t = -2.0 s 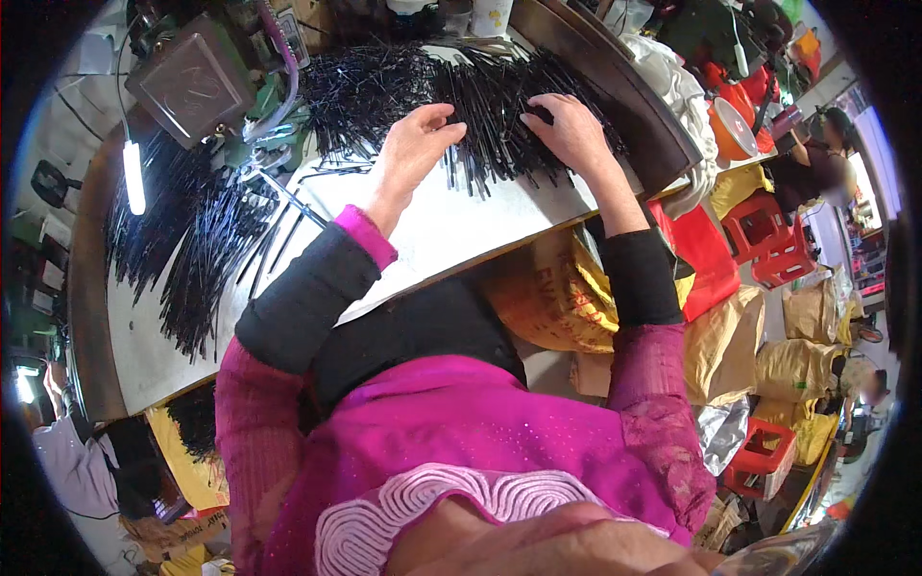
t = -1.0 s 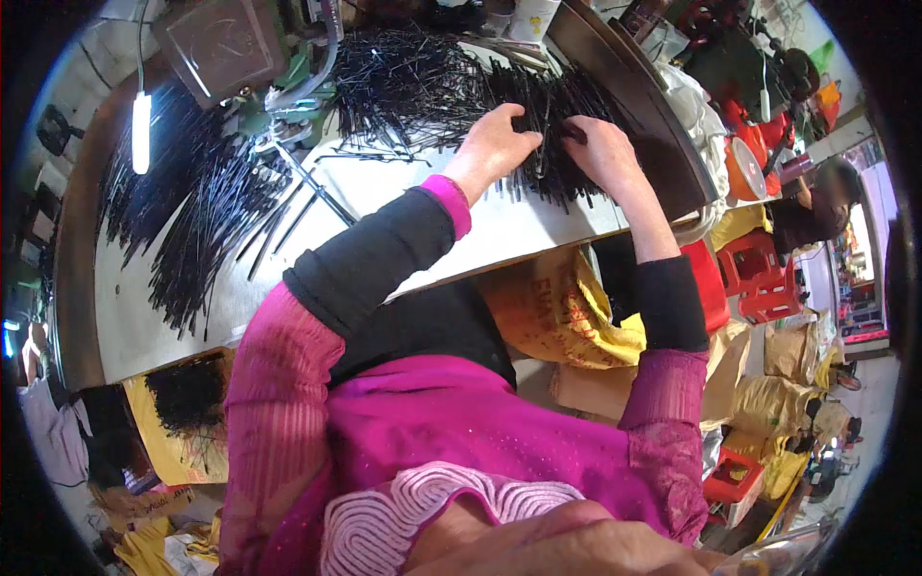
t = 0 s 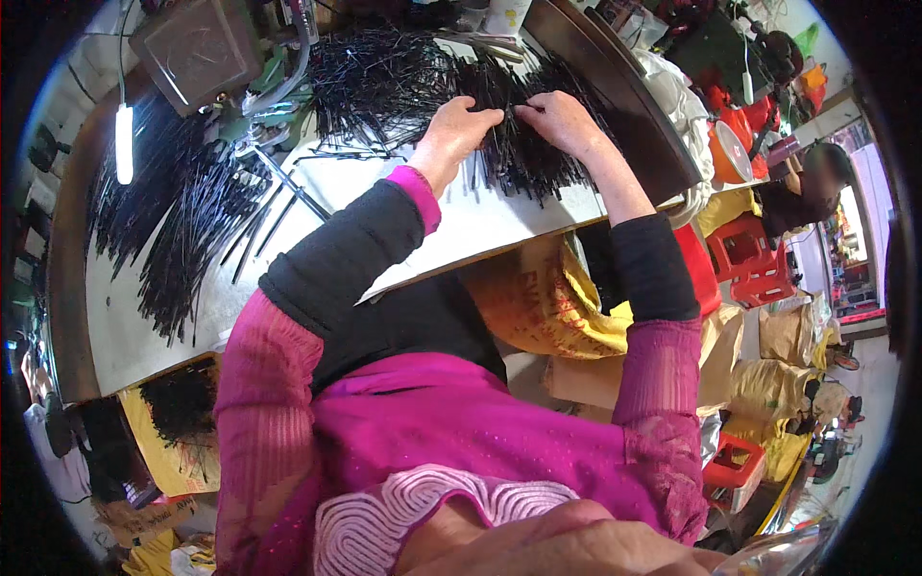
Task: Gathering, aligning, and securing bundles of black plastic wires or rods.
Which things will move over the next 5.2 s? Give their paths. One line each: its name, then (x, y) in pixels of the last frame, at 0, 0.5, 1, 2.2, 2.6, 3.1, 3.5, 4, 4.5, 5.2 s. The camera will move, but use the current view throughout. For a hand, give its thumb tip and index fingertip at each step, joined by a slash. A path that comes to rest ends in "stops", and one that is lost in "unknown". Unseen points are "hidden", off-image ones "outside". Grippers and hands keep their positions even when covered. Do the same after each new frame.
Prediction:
bundle of black plastic rods: (511, 127) (509, 126) (512, 123) (508, 51) (501, 67) (531, 70) (529, 96) (509, 96) (521, 91) (528, 92)
left hand: (500, 113)/(474, 105) (494, 109)/(479, 106) (506, 94)/(497, 122) (539, 78)/(511, 57) (530, 111)/(503, 71) (557, 117)/(524, 72) (555, 141)/(521, 84) (539, 134)/(513, 83) (531, 141)/(508, 96) (543, 155)/(506, 91)
right hand: (514, 110)/(527, 115) (521, 102)/(532, 114) (502, 94)/(529, 106) (492, 96)/(553, 51) (489, 118)/(554, 71) (489, 121)/(578, 87) (480, 145)/(571, 98) (464, 161)/(545, 97) (486, 89)/(577, 20) (504, 64)/(563, 10)

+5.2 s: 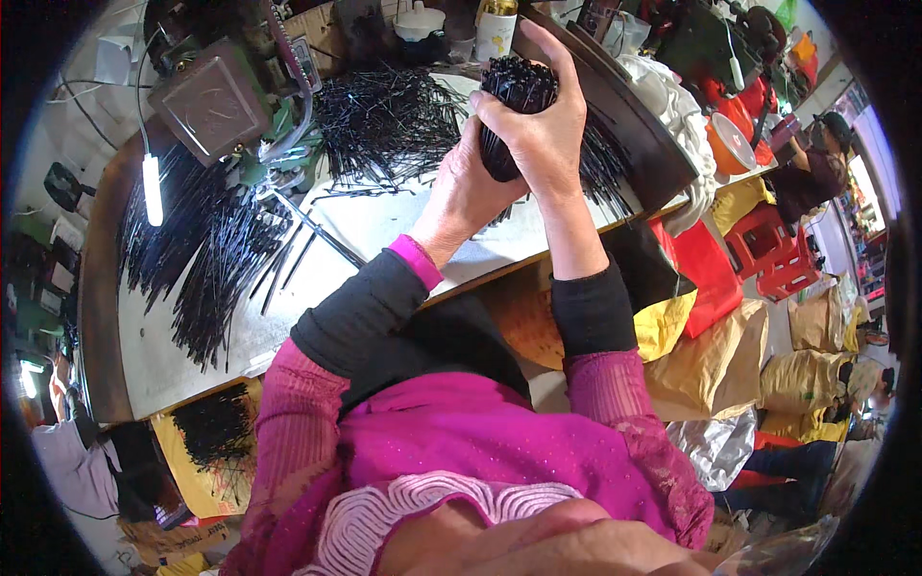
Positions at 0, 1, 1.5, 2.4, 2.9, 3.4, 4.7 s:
bundle of black plastic rods: (511, 118) hidden hidden (711, 347) (662, 305) (611, 238) (517, 165)
left hand: (536, 175)/(495, 119) (507, 170)/(498, 152) (536, 245)/(555, 208) (500, 254)/(562, 233) (646, 307)/(659, 241) (637, 235)/(633, 236) (520, 123)/(547, 128)

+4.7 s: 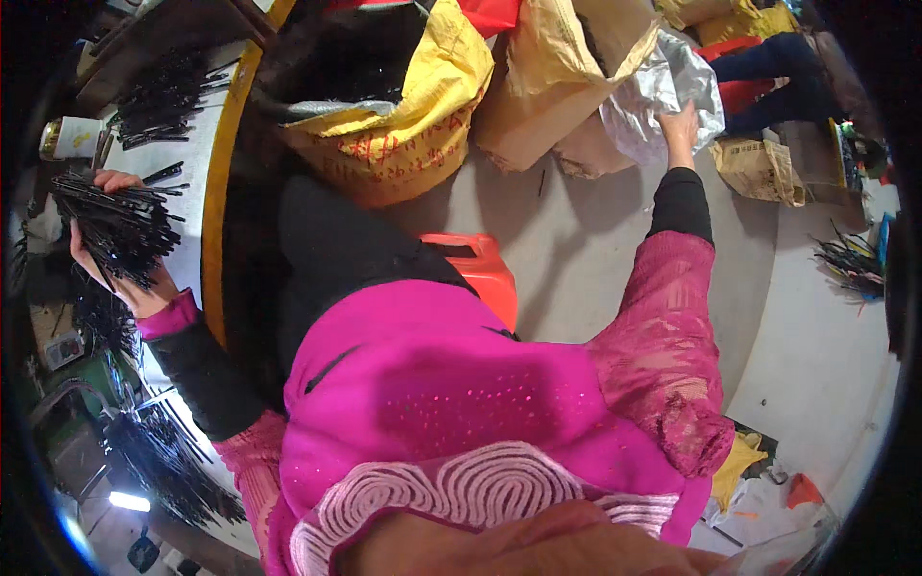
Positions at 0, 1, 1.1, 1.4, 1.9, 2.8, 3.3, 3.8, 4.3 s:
bundle of black plastic rods: (118, 223) (127, 207) (129, 206) (123, 210) (122, 229) (222, 203) (277, 163) (270, 160) (364, 89)
silver foil bag: (655, 104) (633, 143) (632, 150) (593, 205) (579, 218) stops
left hand: (78, 228)/(96, 179) (80, 214)/(105, 168) (81, 213)/(105, 168) (77, 220)/(102, 170) (85, 235)/(107, 181) (301, 153)/(334, 149) (309, 146)/(328, 139) (300, 110)/(323, 115) (289, 92)/(274, 68)
right hand: (660, 108)/(691, 98) (598, 152)/(606, 148) (591, 155)/(600, 152) (523, 179)/(533, 174) (463, 162)/(481, 156) (255, 85)/(258, 60) (257, 83)/(262, 64) (275, 49)/(280, 23) outside

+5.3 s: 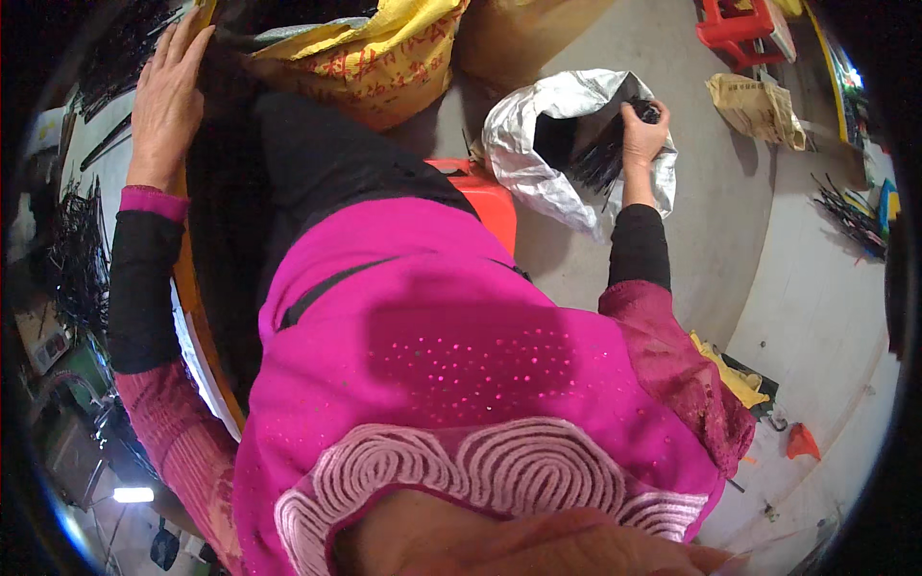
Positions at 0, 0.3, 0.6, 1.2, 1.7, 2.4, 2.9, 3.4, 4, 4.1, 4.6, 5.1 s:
bundle of black plastic rods: (612, 147) (591, 134) (581, 125) (565, 157) (549, 140) (552, 132) stops
bundle of black plastic rods: (115, 69) (115, 69) (115, 69) (115, 69) (115, 69) (115, 69) (115, 69) (116, 65) (129, 81) (128, 82) (128, 87) (146, 70)
left hand: (178, 78)/(209, 20) (179, 75)/(210, 21) (182, 86)/(215, 27) (199, 66)/(235, 10) (195, 71)/(234, 13) (194, 76)/(228, 21) (208, 98)/(207, 69) (115, 130)/(107, 132) (106, 126)/(106, 124) (104, 129)/(105, 126) (99, 131)/(104, 128) (98, 97)/(115, 97)
right hand: (624, 103)/(648, 99) (590, 95)/(610, 90) (591, 78)/(602, 73) (570, 115)/(578, 113) (545, 96)/(555, 93) (545, 127)/(554, 128) (534, 91)/(539, 87) (126, 31)/(123, 12) (103, 59)/(128, 26) (98, 75)/(111, 49) (113, 77)/(124, 50) (109, 83)/(145, 37)

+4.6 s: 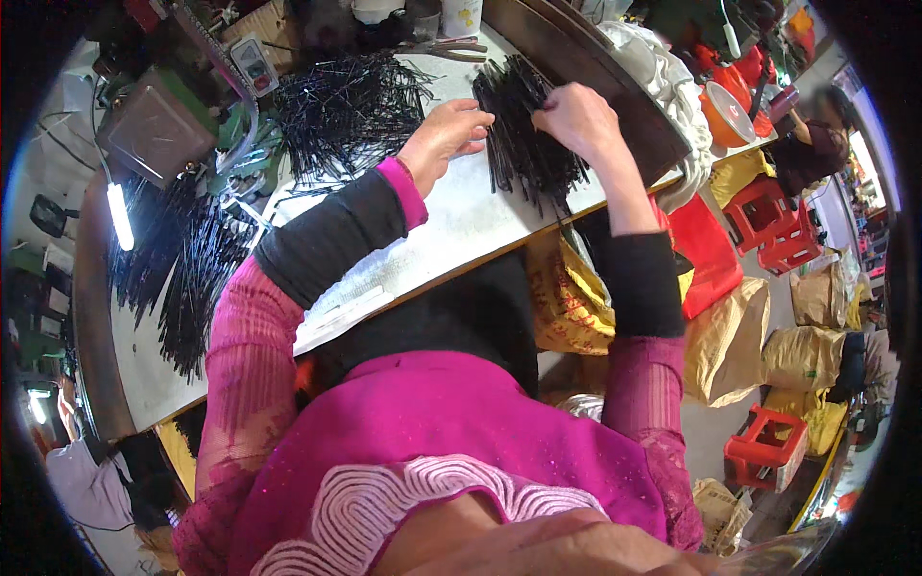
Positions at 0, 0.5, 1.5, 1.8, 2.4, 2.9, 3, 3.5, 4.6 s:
bundle of black plastic rods: (527, 132) (533, 137) (510, 127) (527, 88) (550, 87) (497, 36) (512, 37) (489, 33) (527, 71)
left hand: (492, 118)/(479, 107) (515, 98)/(508, 111) (532, 79)/(529, 83) (564, 51)/(535, 32) (588, 114)/(546, 55) (548, 69)/(532, 47) (555, 67)/(539, 45) (538, 65)/(525, 48) (549, 120)/(521, 65)
right hand: (539, 117)/(556, 112) (521, 100)/(551, 111) (501, 87)/(516, 86) (513, 63)/(545, 34) (524, 108)/(566, 60) (502, 98)/(552, 55) (509, 99)/(552, 60) (483, 115)/(535, 66) (509, 45)/(591, 1)

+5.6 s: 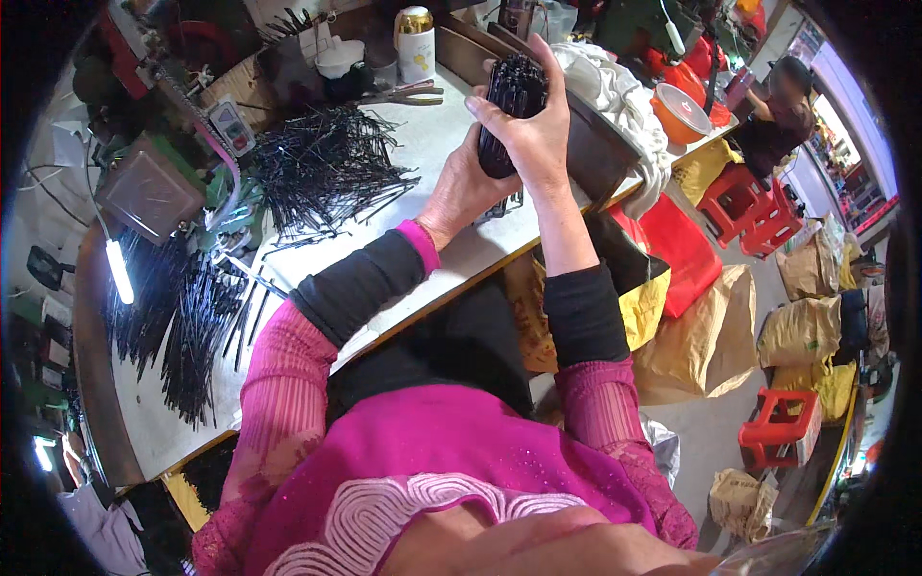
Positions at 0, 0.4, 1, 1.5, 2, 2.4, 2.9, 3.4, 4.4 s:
bundle of black plastic rods: (509, 122) (566, 149) (706, 405) (635, 488) (602, 470) (588, 467) (578, 444) (609, 457) hidden
left hand: (529, 177)/(498, 127) (546, 202)/(525, 120) (511, 255)/(567, 244) (500, 242)/(558, 243) (497, 239)/(548, 240) (497, 241)/(547, 240) (485, 241)/(538, 237) (494, 248)/(543, 242) (461, 369)/(471, 349)
right hand: (478, 100)/(525, 47) (560, 94)/(615, 53) (707, 384)/(729, 354) (627, 472)/(634, 456) (614, 444)/(618, 436) (602, 443)/(607, 438) (609, 430)/(609, 429) (648, 443)/(651, 445) (580, 273)/(586, 253)

